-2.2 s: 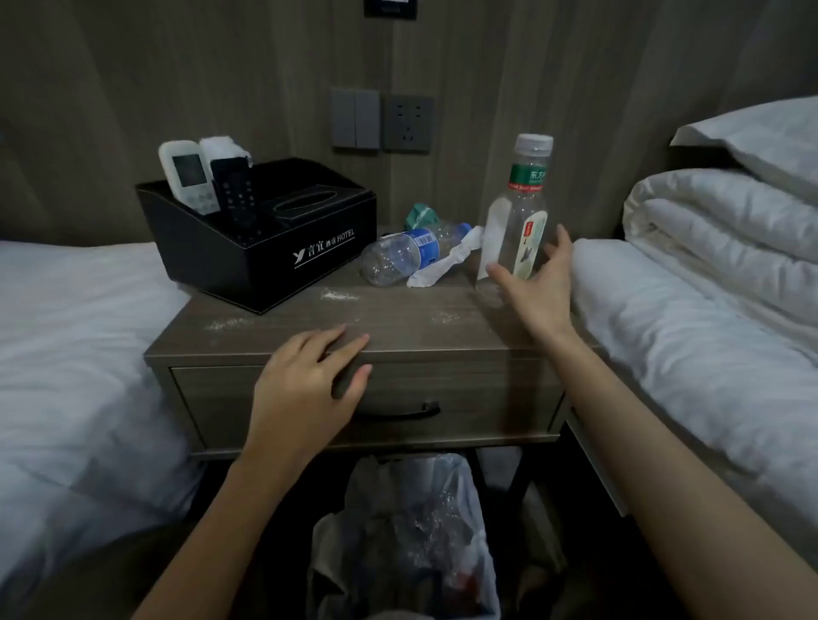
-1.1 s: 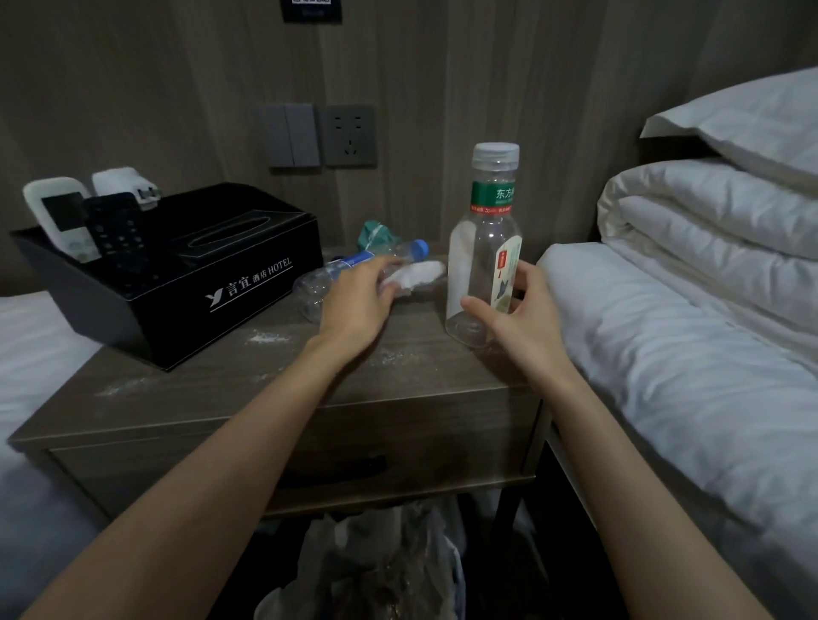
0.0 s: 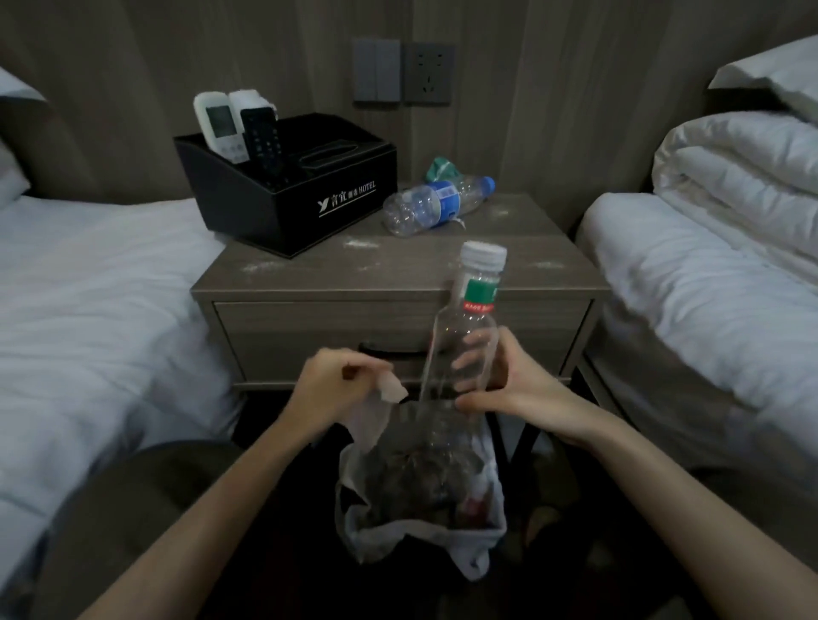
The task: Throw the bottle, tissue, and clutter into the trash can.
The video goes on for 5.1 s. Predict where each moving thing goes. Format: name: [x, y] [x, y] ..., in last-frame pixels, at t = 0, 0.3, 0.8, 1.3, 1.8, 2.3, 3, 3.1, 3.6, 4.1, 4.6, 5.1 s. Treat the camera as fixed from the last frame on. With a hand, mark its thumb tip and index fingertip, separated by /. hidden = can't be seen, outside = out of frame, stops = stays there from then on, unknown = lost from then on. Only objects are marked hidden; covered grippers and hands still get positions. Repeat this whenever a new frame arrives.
clear bottle with white cap and green label: [461, 348] [439, 426] [407, 483] hidden hidden hidden hidden hidden hidden hidden hidden hidden
large white tissue: [373, 407] [380, 450] hidden hidden hidden hidden hidden hidden hidden hidden hidden hidden
water bottle with blue cap and label: [436, 205] [436, 205] [436, 205] [436, 205] [436, 205] [436, 205] [436, 205] [443, 200] [445, 209] [408, 135] [387, 179] [404, 336]
small white tissue scrap: [459, 222] [459, 222] [459, 222] [459, 222] [459, 222] [459, 222] [459, 222] [459, 222] [455, 220] [433, 178] [450, 259] [433, 457]
left hand: [369, 374]/[391, 367] [376, 425]/[388, 418] [384, 419]/[390, 407] [411, 489]/[414, 470] [416, 506]/[406, 458] [414, 414]/[417, 378] [421, 200]/[416, 159] [431, 200]/[423, 158] [432, 220]/[426, 172] [401, 164]/[375, 109] [369, 248]/[338, 177] [378, 427]/[362, 357]
right hand: [455, 405]/[464, 345] [440, 463]/[447, 407] [426, 471]/[427, 436] [458, 448]/[448, 421] [473, 457]/[472, 445] [463, 414]/[443, 382] [482, 239]/[475, 226] [479, 233]/[477, 221] [458, 213]/[464, 222] [472, 176]/[472, 179] [505, 189]/[509, 195] [447, 394]/[455, 400]

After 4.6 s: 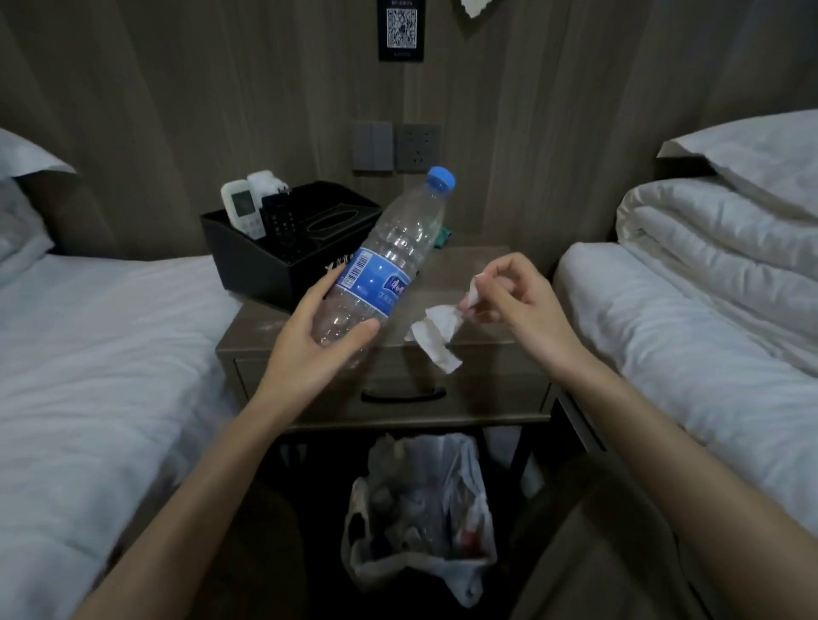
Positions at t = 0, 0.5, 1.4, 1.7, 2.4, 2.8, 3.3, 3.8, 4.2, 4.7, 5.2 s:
water bottle with blue cap and label: [386, 260] [402, 388] [443, 487] [429, 508] [407, 532] stops
small white tissue scrap: [440, 332] [429, 495] hidden hidden hidden hidden hidden hidden hidden hidden hidden
black plastic spoon: hidden [410, 256] [410, 256] [410, 256] [410, 256] [410, 256] [410, 256] [410, 256] [410, 256] [412, 251] [396, 229]
crumpled green wrapper: [442, 236] [442, 236] [442, 236] [442, 236] [442, 236] [442, 236] [442, 236] [442, 236] [430, 229] [432, 232] [446, 215]
left hand: [375, 326]/[348, 268] [382, 471]/[367, 410] [398, 508]/[387, 457] [377, 519]/[361, 468] [364, 522]/[352, 478] [369, 501]/[361, 462] [365, 341]/[364, 311] [404, 268]/[394, 251] [421, 260]/[397, 253] [403, 260]/[392, 263] [379, 250]/[373, 263]
right hand: [481, 277]/[484, 284] [440, 438]/[447, 443] [437, 436]/[437, 422] [412, 476]/[414, 462] [400, 527]/[385, 506] [401, 489]/[386, 466] [448, 345]/[435, 325] [461, 257]/[455, 242] [437, 241]/[432, 216] [438, 238]/[433, 222] [447, 229]/[444, 201]

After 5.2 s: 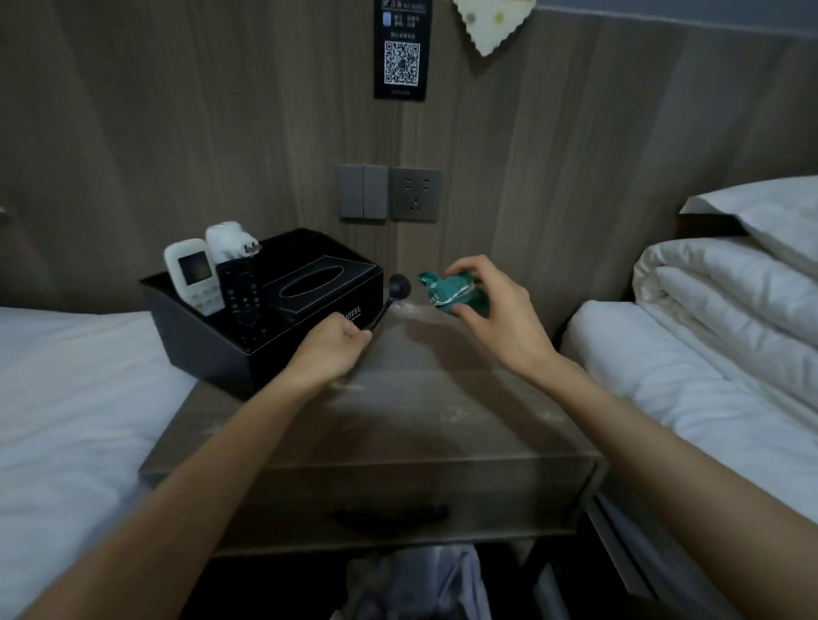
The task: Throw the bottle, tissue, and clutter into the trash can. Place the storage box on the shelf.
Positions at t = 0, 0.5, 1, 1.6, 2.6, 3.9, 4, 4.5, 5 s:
black plastic spoon: [389, 299] [352, 466] outside hidden hidden hidden hidden hidden hidden
crumpled green wrapper: [452, 290] [483, 482] [442, 606] hidden hidden hidden hidden hidden hidden
left hand: [367, 327]/[358, 345] [304, 526]/[291, 544] outside outside/[333, 609] outside/[335, 584] [259, 362]/[236, 325] [263, 367]/[237, 328] [264, 358]/[251, 341] [208, 345]/[194, 346]
right hand: [453, 309]/[451, 275] [484, 515]/[477, 465] outside/[420, 587] outside outside/[366, 606] [319, 341]/[306, 287] [308, 346]/[299, 290] [297, 354]/[293, 300] [251, 353]/[266, 287]

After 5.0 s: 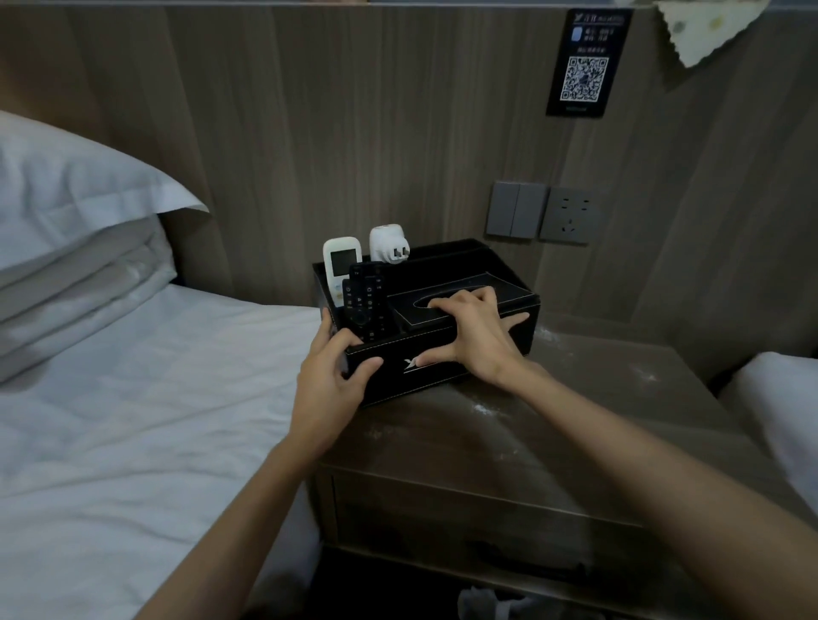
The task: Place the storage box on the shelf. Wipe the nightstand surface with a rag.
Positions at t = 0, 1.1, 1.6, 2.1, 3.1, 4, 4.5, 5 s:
black storage box with remotes: [426, 320] outside outside outside outside stops
cream polka-dot rag: [707, 26] [707, 26] [707, 26] [707, 26] [705, 4] [685, 8] [630, 146] [589, 248]
left hand: [379, 354]/[368, 353] outside outside outside [525, 11]/outside [546, 41]/outside outside [559, 169]/[557, 158]
right hand: [412, 366]/[426, 302] outside outside outside [660, 31]/[668, 0] outside outside [797, 100]/[775, 118]

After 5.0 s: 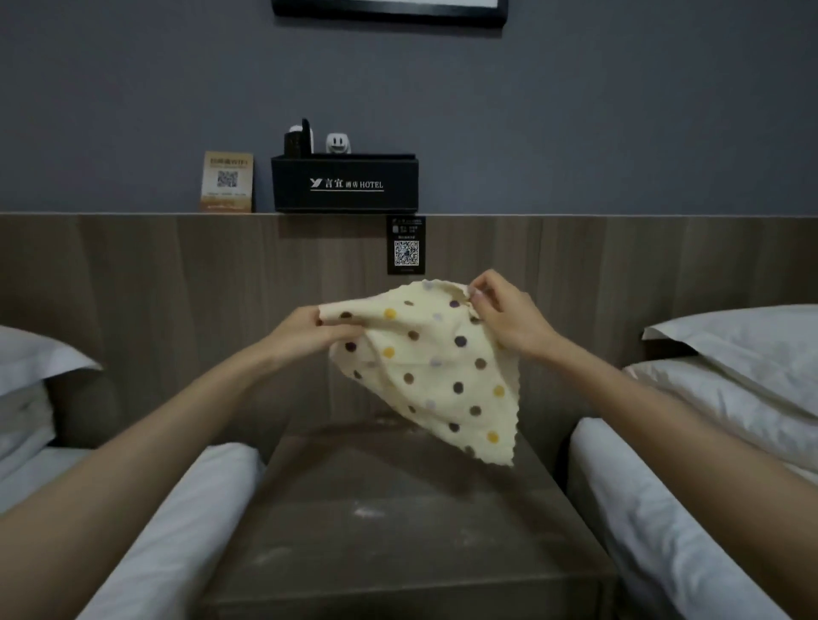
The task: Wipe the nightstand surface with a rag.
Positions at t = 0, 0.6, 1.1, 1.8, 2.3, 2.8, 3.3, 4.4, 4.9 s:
cream polka-dot rag: [432, 362] [368, 519] [351, 587] [400, 563] [431, 514] [447, 459] [502, 395] [489, 430] [486, 457]
left hand: [361, 333]/[362, 325] [303, 470]/[313, 458] [375, 464]/[349, 424] [352, 491]/[349, 474] [386, 475]/[395, 478] [411, 444]/[429, 435] [359, 471]/[362, 454] [381, 453]/[377, 455] [393, 459]/[395, 434]
right hand: [472, 290]/[469, 297] [467, 448]/[459, 458] [383, 612]/[394, 529] [420, 524]/[423, 518] [462, 474]/[468, 471] [434, 456]/[456, 427] [509, 404]/[493, 380] [497, 432]/[483, 424] [501, 467]/[479, 465]

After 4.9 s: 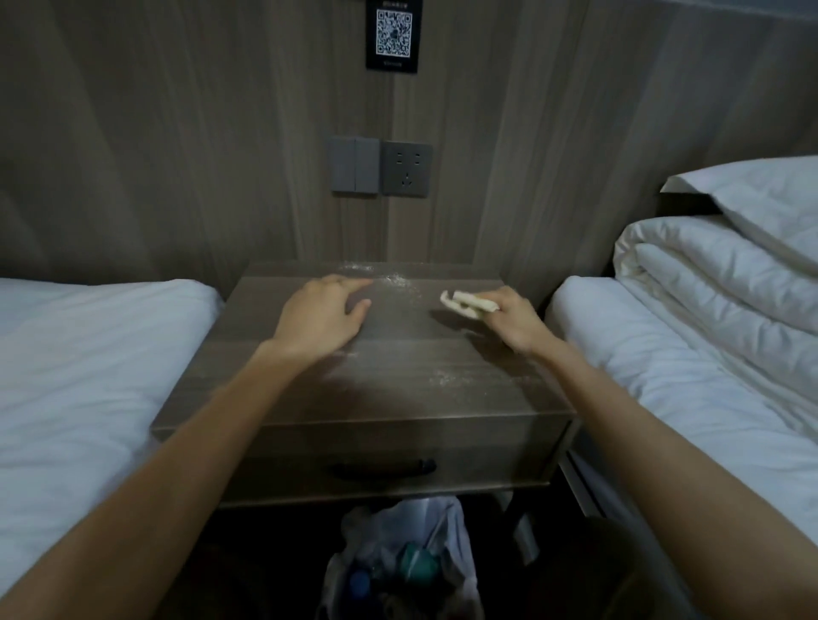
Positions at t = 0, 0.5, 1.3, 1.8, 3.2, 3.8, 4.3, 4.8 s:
cream polka-dot rag: [470, 304] [507, 362] [506, 407] [505, 407] [476, 261] [469, 286] [503, 360] [537, 402]
trash can with white liner: [401, 565] [401, 565] [405, 592] [471, 582] stops
left hand: [367, 297]/[370, 273] [360, 430]/[364, 401] [341, 579]/[333, 573] [405, 566]/[399, 566] [440, 365]/[432, 341] [439, 365]/[431, 335] [432, 368]/[425, 338] [429, 367]/[427, 341]
right hand: [486, 314]/[462, 311] [537, 389]/[498, 339] [528, 432]/[493, 390] [526, 431]/[493, 389] [484, 267]/[469, 252] [480, 288]/[462, 283] [518, 371]/[489, 359] [558, 407]/[525, 389]

